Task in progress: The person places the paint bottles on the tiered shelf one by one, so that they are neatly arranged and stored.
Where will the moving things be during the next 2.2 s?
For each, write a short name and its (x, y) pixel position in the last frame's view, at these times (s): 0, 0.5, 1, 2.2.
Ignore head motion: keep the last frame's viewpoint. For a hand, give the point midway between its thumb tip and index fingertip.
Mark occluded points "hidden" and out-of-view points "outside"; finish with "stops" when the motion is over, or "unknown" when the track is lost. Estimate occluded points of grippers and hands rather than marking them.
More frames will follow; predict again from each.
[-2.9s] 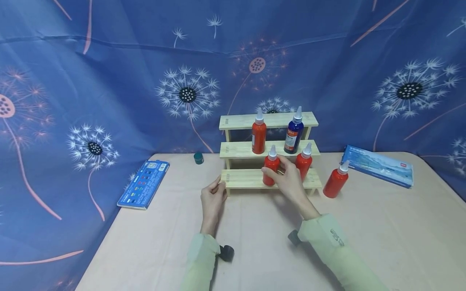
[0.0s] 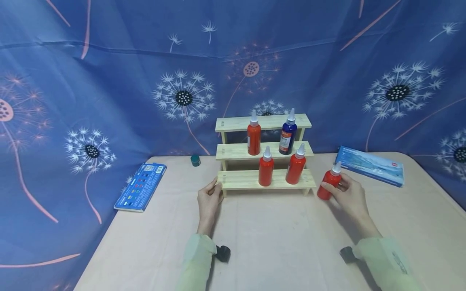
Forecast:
red paint bottle with white cap: (329, 184) (323, 185) (298, 189) (248, 180)
right hand: (334, 177) (326, 179) (300, 182) (247, 177)

